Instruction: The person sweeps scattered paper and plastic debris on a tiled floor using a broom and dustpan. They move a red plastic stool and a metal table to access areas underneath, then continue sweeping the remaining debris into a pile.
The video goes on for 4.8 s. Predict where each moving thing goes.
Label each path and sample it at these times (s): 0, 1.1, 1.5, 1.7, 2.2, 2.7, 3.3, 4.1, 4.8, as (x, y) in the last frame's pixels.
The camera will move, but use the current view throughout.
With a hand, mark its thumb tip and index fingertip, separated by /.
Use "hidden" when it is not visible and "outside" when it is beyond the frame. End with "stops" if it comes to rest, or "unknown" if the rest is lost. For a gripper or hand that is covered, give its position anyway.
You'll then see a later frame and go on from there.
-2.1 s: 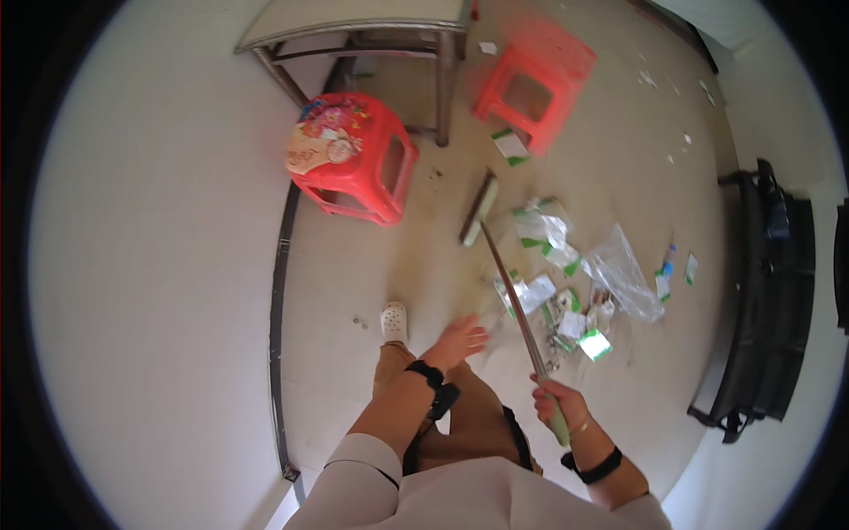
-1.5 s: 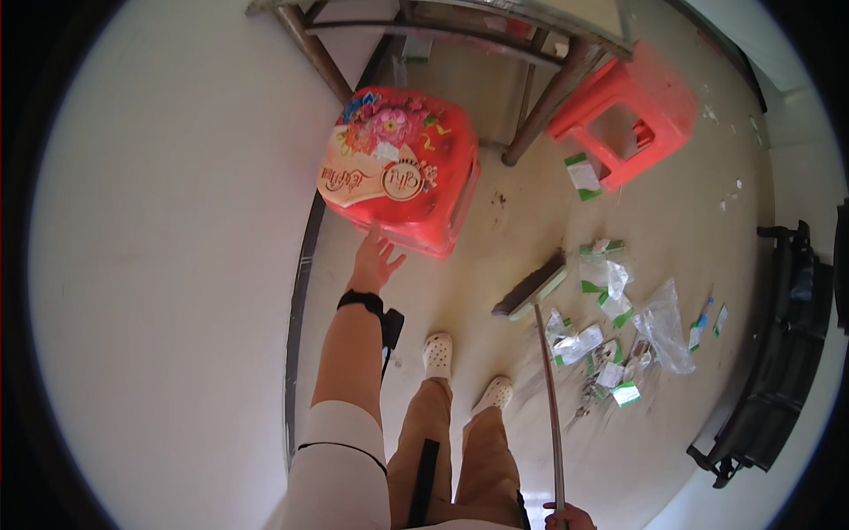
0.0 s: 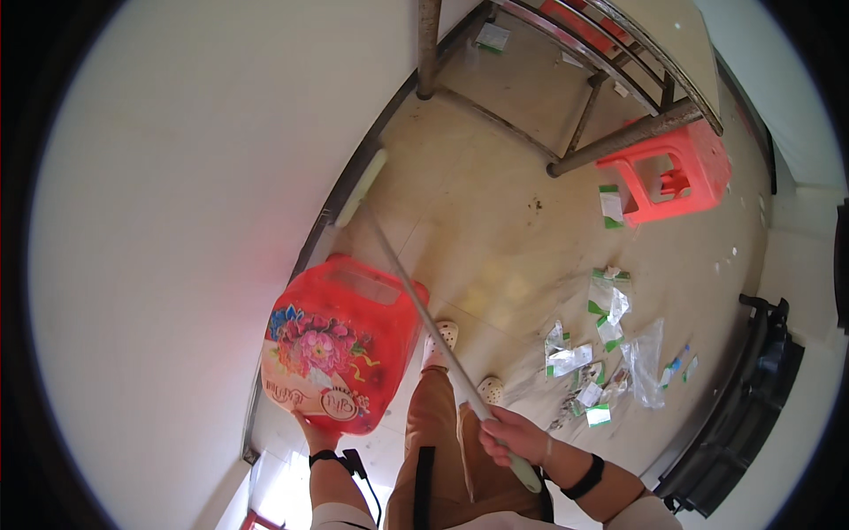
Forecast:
broom with pale green head: (418, 305) (426, 288) (484, 277) (559, 290) (637, 314) (477, 192) (472, 136) (525, 205) (525, 257)
left hand: (293, 411)/(318, 395) (425, 344)/(409, 325) (491, 311)/(492, 321) (576, 341)/(569, 347) (651, 386)/(639, 391) (479, 235)/(479, 242) (486, 181)/(489, 187) (546, 289)/(545, 295) (548, 338)/(550, 340)
right hand: (485, 425)/(472, 416) (475, 393)/(454, 376) (565, 386)/(556, 378) (641, 410)/(634, 403) (683, 462)/(676, 458) (568, 299)/(572, 310) (562, 240)/(575, 254) (600, 337)/(593, 340) (626, 411)/(620, 417)

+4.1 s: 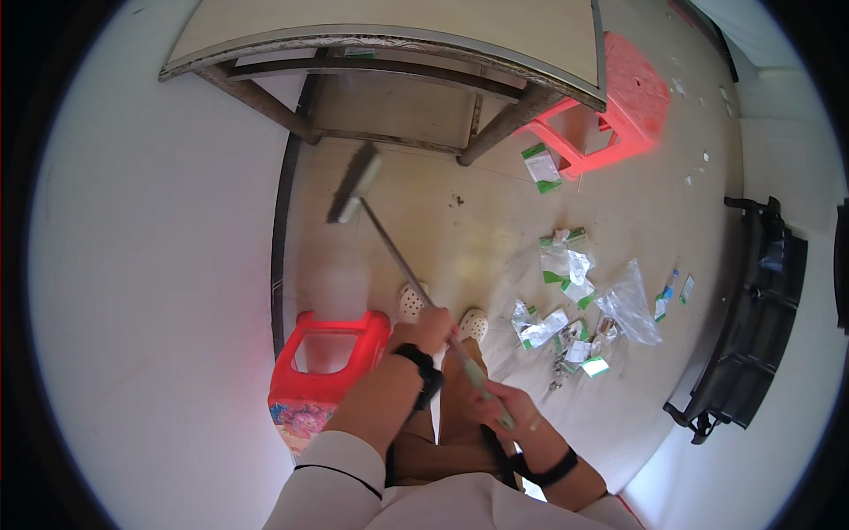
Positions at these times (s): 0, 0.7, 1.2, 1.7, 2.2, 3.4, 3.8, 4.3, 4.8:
broom with pale green head: (405, 268) (403, 334) (360, 335) (338, 353) (341, 369) (291, 336) (305, 360) (311, 302) (328, 292)
left hand: (457, 325)/(456, 332) (463, 374)/(464, 376) (411, 358)/(412, 362) (386, 359)/(388, 371) (392, 380)/(394, 384) (330, 316)/(334, 319) (361, 357)/(369, 362) (370, 317)/(381, 324) (397, 329)/(392, 331)
right hand: (490, 384)/(482, 389) (512, 452)/(510, 454) (440, 423)/(443, 429) (427, 446)/(431, 452) (415, 461)/(425, 468) (319, 351)/(326, 353) (388, 422)/(401, 428) (392, 400)/(399, 402) (401, 400)/(407, 405)

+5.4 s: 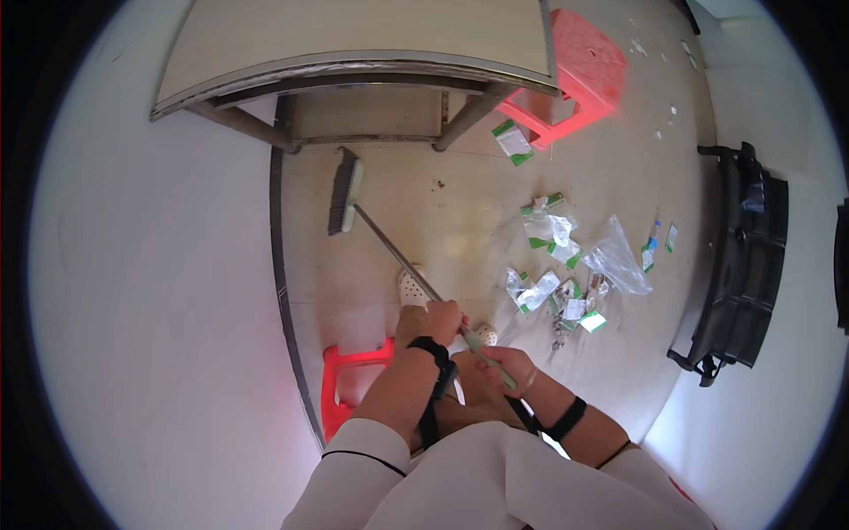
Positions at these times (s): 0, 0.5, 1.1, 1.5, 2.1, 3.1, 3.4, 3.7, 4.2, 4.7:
broom with pale green head: (402, 261) (548, 304) (418, 385) (433, 355) (569, 326) (573, 383) (616, 337) (641, 331) (588, 442) (539, 429)
crumpled green and silver wrappers: (547, 221) (547, 221) (547, 221) (547, 221) (547, 221) (547, 221) (547, 221) (604, 191) (594, 180) (594, 180)
left hand: (456, 303)/(460, 310) (556, 333)/(556, 336) (420, 371)/(430, 381) (470, 373)/(463, 370) (568, 355)/(563, 360) (579, 400)/(578, 391) (614, 350)/(610, 353) (621, 358)/(620, 361) (562, 461)/(560, 461) (514, 433)/(510, 431)
right hand: (486, 348)/(482, 354) (570, 383)/(566, 386) (462, 426)/(465, 430) (483, 395)/(485, 398) (561, 409)/(559, 406) (592, 413)/(593, 417) (615, 386)/(613, 387) (628, 424)/(623, 411) (568, 489)/(564, 482) (538, 433)/(540, 438)

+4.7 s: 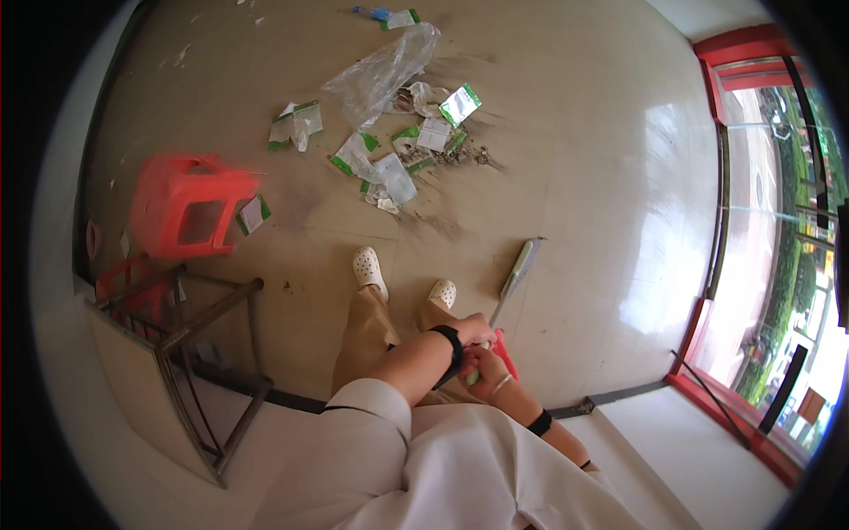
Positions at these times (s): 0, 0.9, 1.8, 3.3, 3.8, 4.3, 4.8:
broom with pale green head: (496, 315) (264, 179) (525, 283) (444, 189) (607, 222) (515, 151) (382, 96)
large clear plastic bag: (382, 76) (382, 76) (382, 76) (382, 76) (382, 76) (382, 76) (373, 57)
shiny green-edged packet: (460, 105) (460, 105) (460, 105) (460, 105) (460, 105) (460, 105) (356, 84)
white printed packet: (434, 134) (434, 134) (434, 134) (434, 134) (434, 134) (434, 134) (339, 121)
silvery green-edged wrapper: (393, 179) (302, 143) (294, 143) stops
green and white wrapper: (356, 154) (312, 123) hidden hidden hidden hidden hidden
crumpled stained white wrapper: (423, 98) (423, 98) (423, 98) (423, 98) (423, 98) (423, 98) (381, 84)
left hand: (493, 340)/(490, 341) (282, 212)/(284, 213) (539, 313)/(537, 318) (506, 229)/(506, 234) (613, 256)/(610, 262) (528, 184)/(530, 188) (419, 123)/(421, 128)
right hand: (466, 348)/(473, 349) (252, 243)/(259, 247) (518, 333)/(530, 337) (533, 273)/(542, 276) (611, 262)/(615, 267) (524, 199)/(532, 199) (420, 128)/(436, 126)

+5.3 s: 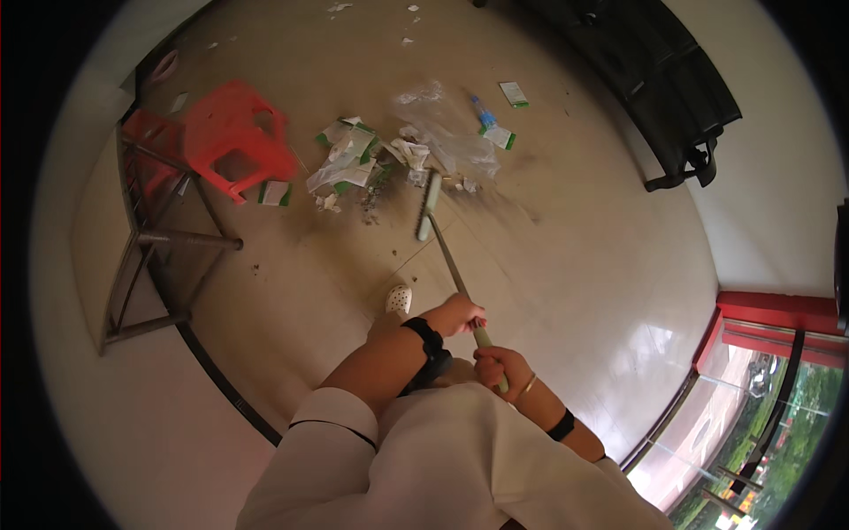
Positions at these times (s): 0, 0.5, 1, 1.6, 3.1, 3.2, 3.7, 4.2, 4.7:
broom with pale green head: (451, 265) (526, 384) (437, 338) (414, 257) (513, 201) (497, 184) (509, 156) (636, 223) (639, 256)
large clear plastic bag: (446, 130) (446, 132) (446, 132) (446, 132) (446, 132) (446, 132) (453, 112) (483, 111) (483, 111)
crumpled stained white wrapper: (411, 155) (410, 159) (410, 159) (410, 159) (410, 159) (410, 159) (400, 142) (384, 156) (384, 156)
left hand: (486, 312)/(483, 312) (529, 405)/(523, 408) (437, 359)/(435, 365) (435, 289)/(432, 292) (510, 227)/(509, 232) (497, 212)/(496, 217) (527, 191)/(527, 193) (653, 268)/(652, 269) (633, 289)/(633, 290)
right hand: (482, 350)/(488, 356) (520, 417)/(525, 422) (420, 385)/(428, 385) (438, 317)/(450, 324) (512, 230)/(520, 230) (500, 218)/(508, 218) (564, 206)/(566, 207) (675, 294)/(676, 296) (649, 282)/(653, 285)

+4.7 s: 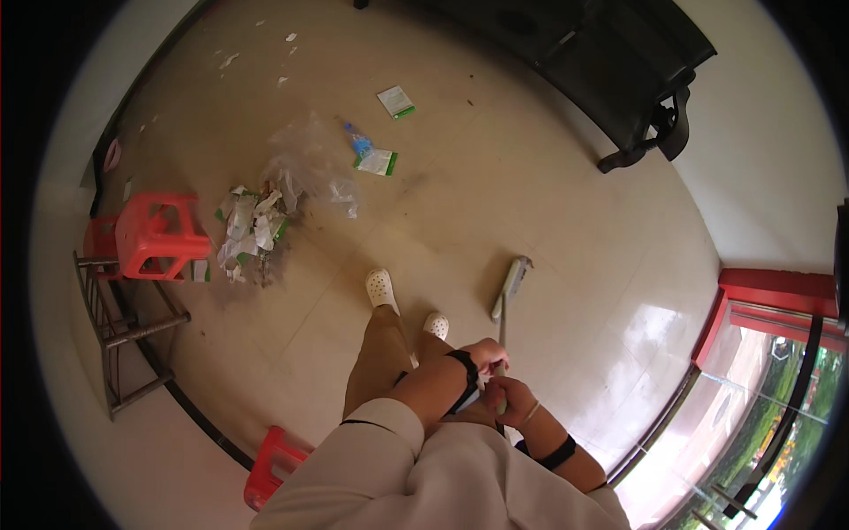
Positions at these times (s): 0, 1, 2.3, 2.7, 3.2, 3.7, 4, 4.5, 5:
broom with pale green head: (503, 326) (279, 195) (439, 171) (313, 143) (403, 109) (602, 145) (581, 146) (496, 85) (393, 54)
large clear plastic bag: (312, 164) (250, 131) (272, 132) stops
small bottle with blue label: (358, 140) (358, 140) (358, 140) (320, 126) (311, 113) stops
green and white packet: (377, 162) (377, 162) (377, 162) (303, 164) (293, 148) stops
green and white packet: (397, 102) (397, 102) (397, 102) (397, 102) (397, 102) (397, 102) (397, 102) (397, 102) (350, 105)
left hand: (507, 362)/(506, 364) (326, 219)/(328, 216) (450, 207)/(451, 213) (342, 173)/(341, 175) (457, 145)/(459, 148) (613, 179)/(609, 184) (589, 179)/(584, 182) (495, 117)/(494, 123) (405, 82)/(404, 87)
right hand: (491, 380)/(496, 385) (323, 251)/(335, 254) (433, 212)/(437, 215) (328, 174)/(338, 171) (470, 143)/(468, 150) (613, 159)/(610, 160) (589, 158)/(588, 157) (484, 97)/(489, 95) (400, 68)/(408, 64)

